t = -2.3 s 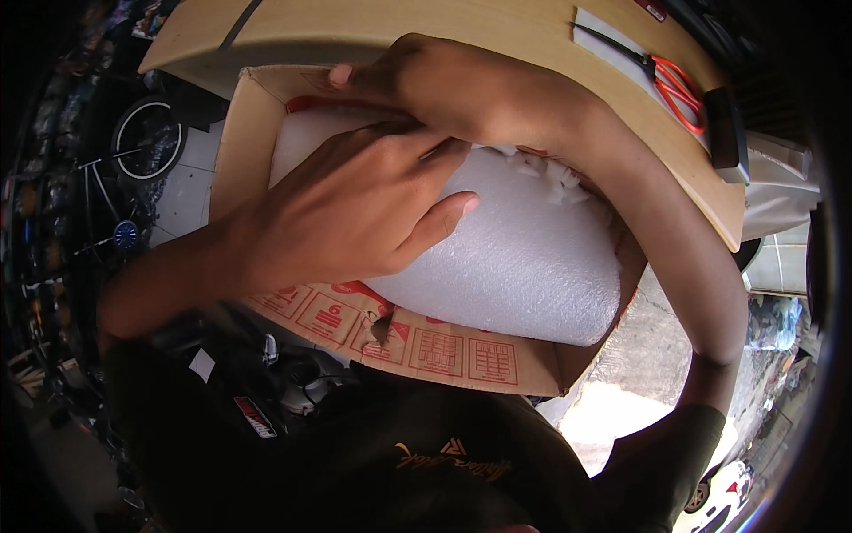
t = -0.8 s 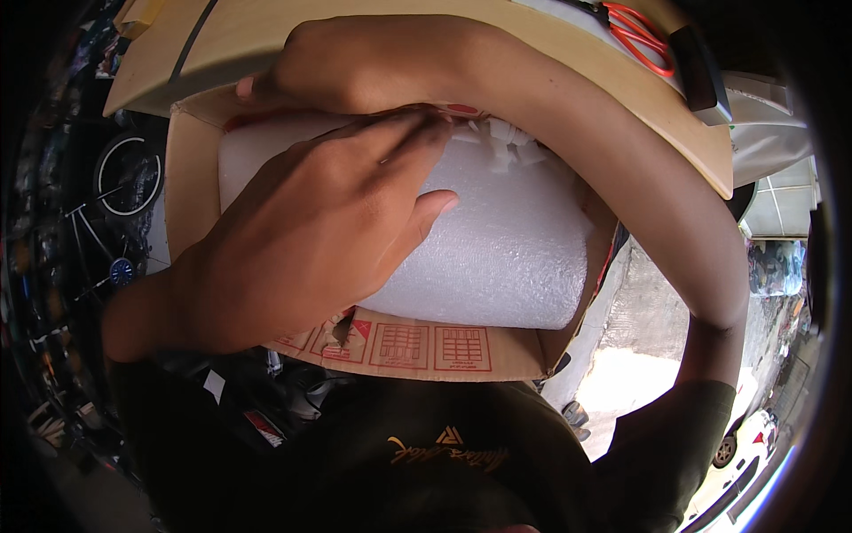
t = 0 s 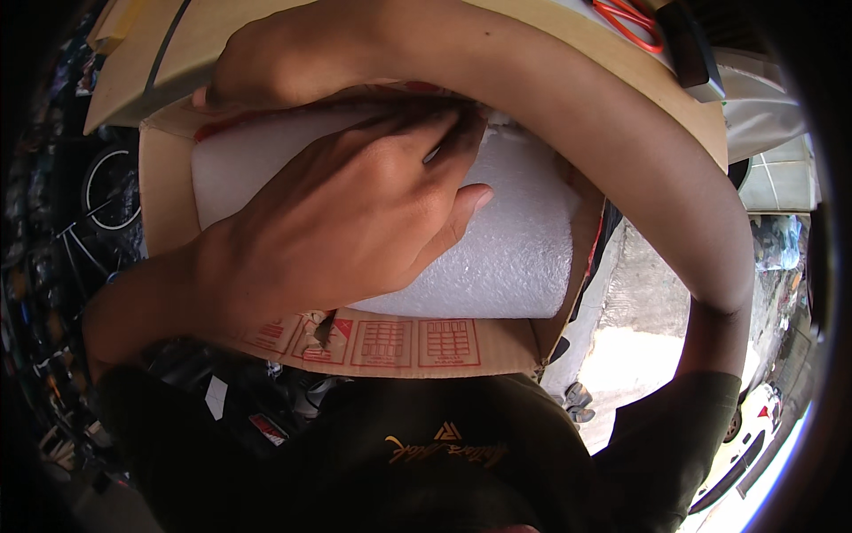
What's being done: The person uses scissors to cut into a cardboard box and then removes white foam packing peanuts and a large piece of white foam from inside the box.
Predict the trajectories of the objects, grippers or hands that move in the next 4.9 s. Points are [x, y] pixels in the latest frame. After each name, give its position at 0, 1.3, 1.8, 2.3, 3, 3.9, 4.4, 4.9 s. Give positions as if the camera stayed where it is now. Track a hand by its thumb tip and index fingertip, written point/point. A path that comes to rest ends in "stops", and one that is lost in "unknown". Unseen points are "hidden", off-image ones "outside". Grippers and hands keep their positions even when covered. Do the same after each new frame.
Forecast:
cardboard box with red print: [373, 220] [368, 220] [366, 220] [363, 219] [372, 178] [364, 171] [371, 177] [355, 180]
large white foam sheet: [389, 213] [383, 224] [375, 228] [373, 224] [376, 191] [365, 173] [366, 177] [343, 172]
left hand: [451, 201]/[470, 133] [486, 201]/[474, 169] [483, 207]/[480, 157] [496, 210]/[499, 174] [466, 141]/[469, 108] [460, 275]/[496, 209] [478, 276]/[493, 209] [424, 287]/[444, 237]
right hand: [199, 118]/[237, 112] [206, 129]/[223, 103] [240, 134]/[245, 98] [239, 150]/[235, 104] [518, 105]/[528, 9] [544, 190]/[534, 40] [580, 183]/[548, 50] [575, 169]/[552, 54]

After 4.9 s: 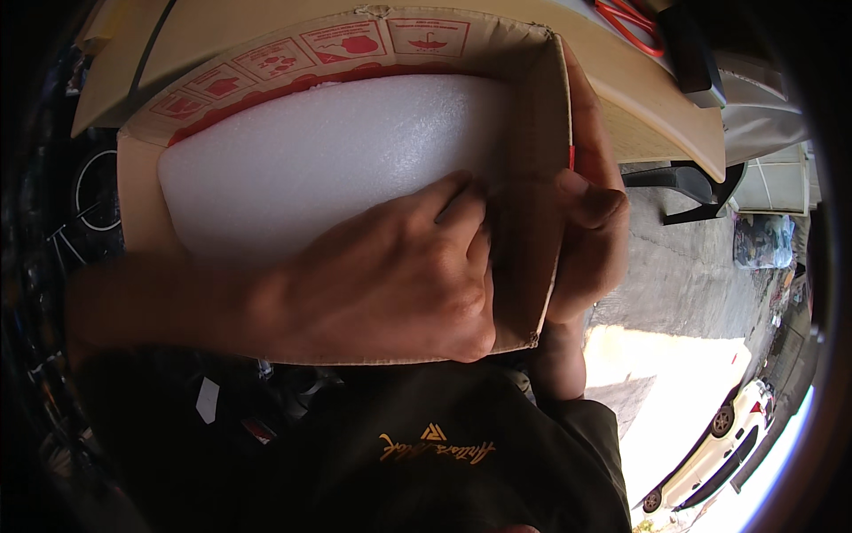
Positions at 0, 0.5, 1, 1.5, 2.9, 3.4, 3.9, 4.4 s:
cardboard box with red print: [353, 187] [350, 189] [350, 177] [321, 203] [320, 197] [343, 165] [350, 201] [333, 210]
large white foam sheet: [339, 176] [333, 178] [340, 166] [322, 185] [324, 177] [335, 167] [320, 188] [331, 193]
left hand: [421, 295]/[443, 245] [463, 224]/[450, 215] [484, 220]/[469, 185] [463, 245]/[458, 161] [417, 246]/[431, 212] [401, 164]/[437, 102] [185, 233]/[168, 170] [184, 241]/[165, 166]
right hand: [579, 183]/[559, 61] [595, 183]/[569, 65] [566, 186]/[578, 82] [503, 252]/[577, 84] [505, 225]/[578, 88] [539, 208]/[594, 68] [461, 278]/[426, 202] [407, 228]/[305, 167]

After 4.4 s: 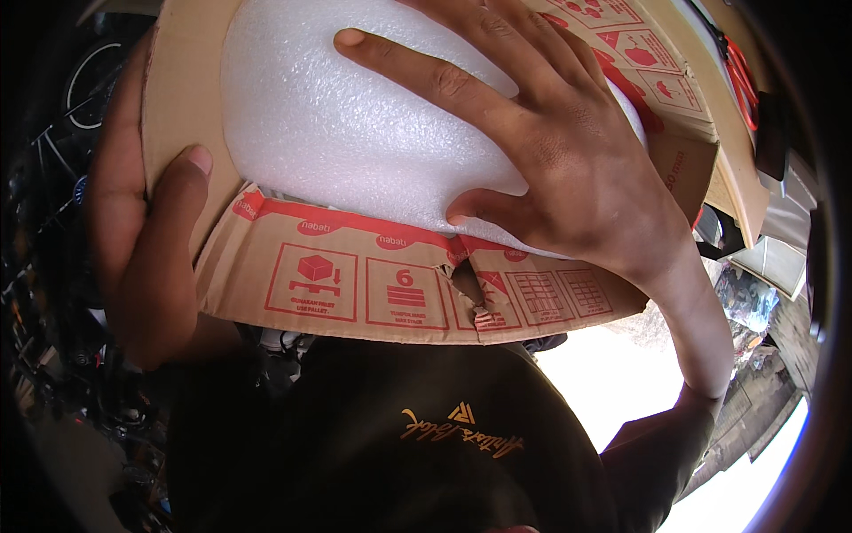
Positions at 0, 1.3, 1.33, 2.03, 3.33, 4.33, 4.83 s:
cardboard box with red print: [419, 147] [459, 149] [457, 146] [473, 152] [476, 118] [470, 127] [453, 155]
large white foam sheet: [419, 123] [482, 131] [479, 129] [466, 144] [463, 123] [469, 122] [453, 137]
left hand: [184, 150]/[175, 38] [191, 178]/[171, 85] [190, 178]/[172, 84] [197, 193]/[181, 77] [236, 113]/outside [220, 136]/outside [195, 127]/[194, 10]
right hand: [483, 189]/[396, 78] [544, 257]/[618, 103] [543, 250]/[616, 100] [520, 180]/[582, 109] [424, 187]/[349, 94] [336, 151]/[298, 28] [371, 153]/[312, 51]

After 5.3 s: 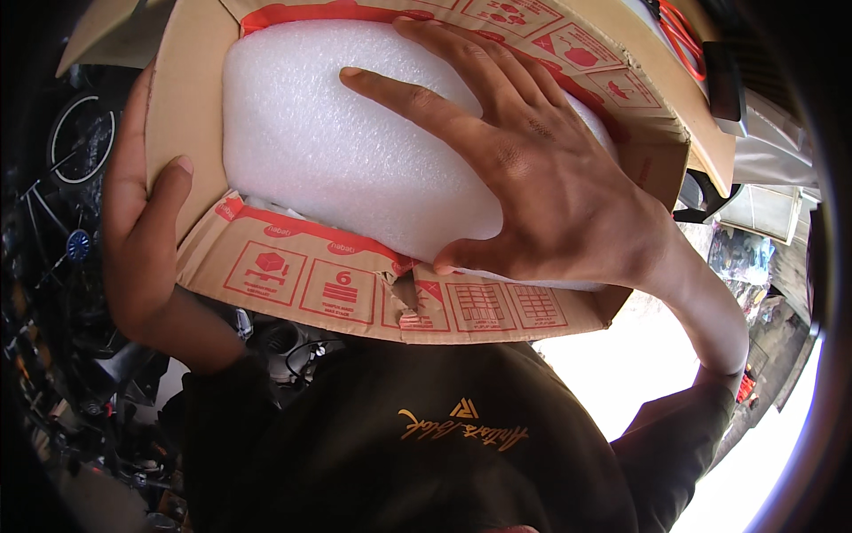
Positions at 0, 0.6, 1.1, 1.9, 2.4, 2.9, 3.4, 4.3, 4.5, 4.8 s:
cardboard box with red print: [406, 160] [421, 143] [438, 134] [438, 134] [438, 134] [438, 134] [465, 137] [438, 123] [440, 126] [420, 125]
large white foam sheet: [406, 147] [424, 128] [441, 129] [426, 120] [422, 119] [441, 118] [432, 133] [389, 117] [380, 117] [375, 116]
left hand: [177, 162]/[162, 80] [182, 136]/[170, 54] [315, 211]/[365, 135] [305, 167]/[374, 24] [315, 163]/[389, 25] [343, 182]/[428, 48] [378, 247]/[494, 212] [488, 215]/[486, 194] [479, 217]/[505, 180] [491, 205]/[465, 191]
right hand: [444, 208]/[368, 79] [421, 197]/[358, 87] [383, 196]/[329, 84] [439, 178]/[394, 41] [500, 184]/[446, 66] [513, 187]/[475, 82] [660, 138]/[651, 71] [673, 139]/[648, 35] [670, 148]/[646, 28] [645, 93]/[608, 10]

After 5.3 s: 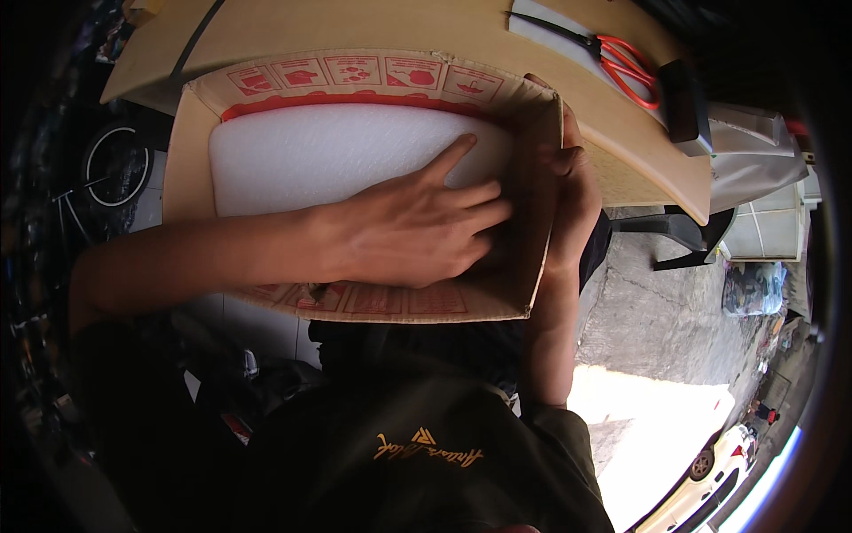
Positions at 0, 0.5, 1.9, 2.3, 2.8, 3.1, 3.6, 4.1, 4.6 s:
cardboard box with red print: [365, 187] [362, 191] [372, 196] [366, 191] [376, 200] stops
large white foam sheet: [359, 181] [356, 183] [371, 190] [368, 188] [362, 186] [366, 182] [373, 181] [375, 192] [380, 199]
left hand: [456, 250]/[457, 235] [430, 256]/[433, 250] [323, 243]/[334, 111] [322, 225]/[298, 117] [280, 178]/[281, 113] [293, 175]/[292, 112] [292, 188]/[338, 122] [310, 211]/[370, 165] [334, 245]/[379, 174]
right hand: [553, 152]/[530, 85] [546, 149]/[522, 89] [561, 162]/[553, 105] [541, 163]/[537, 111] [476, 214]/[444, 135] [432, 238]/[417, 168] [418, 254]/[379, 212] [487, 278]/[481, 267] [476, 266]/[419, 134]

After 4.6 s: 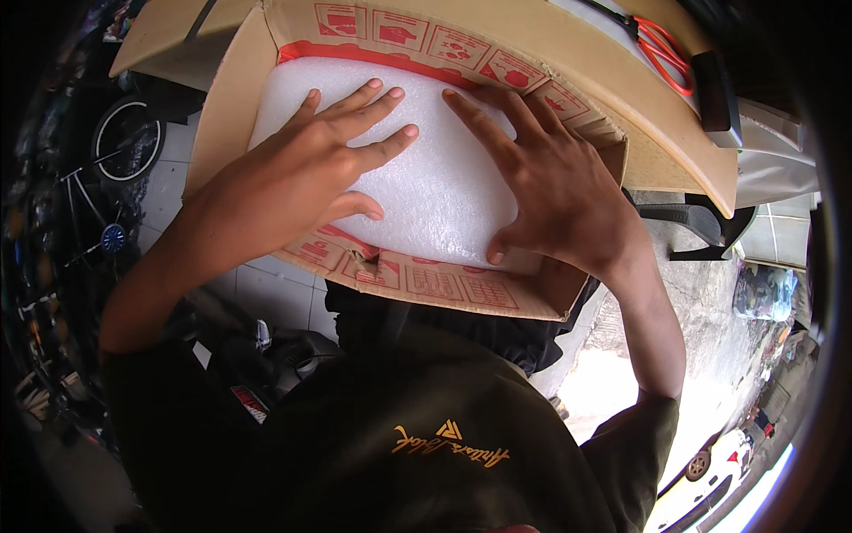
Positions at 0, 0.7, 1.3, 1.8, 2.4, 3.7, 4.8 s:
large white foam sheet: [410, 160] [409, 162] [408, 153] [404, 158] [408, 159] [413, 161] [400, 143]
left hand: [358, 206]/[410, 133] [356, 211]/[415, 138] [360, 199]/[417, 125] [360, 212]/[420, 133] [360, 208]/[402, 127] [343, 209]/[423, 136] [288, 139]/[326, 64]
right hand: [507, 236]/[454, 94] [504, 237]/[438, 121] [507, 218]/[443, 124] [449, 227]/[436, 123] [419, 195]/[419, 71] [551, 291]/[536, 283] [443, 216]/[396, 88]

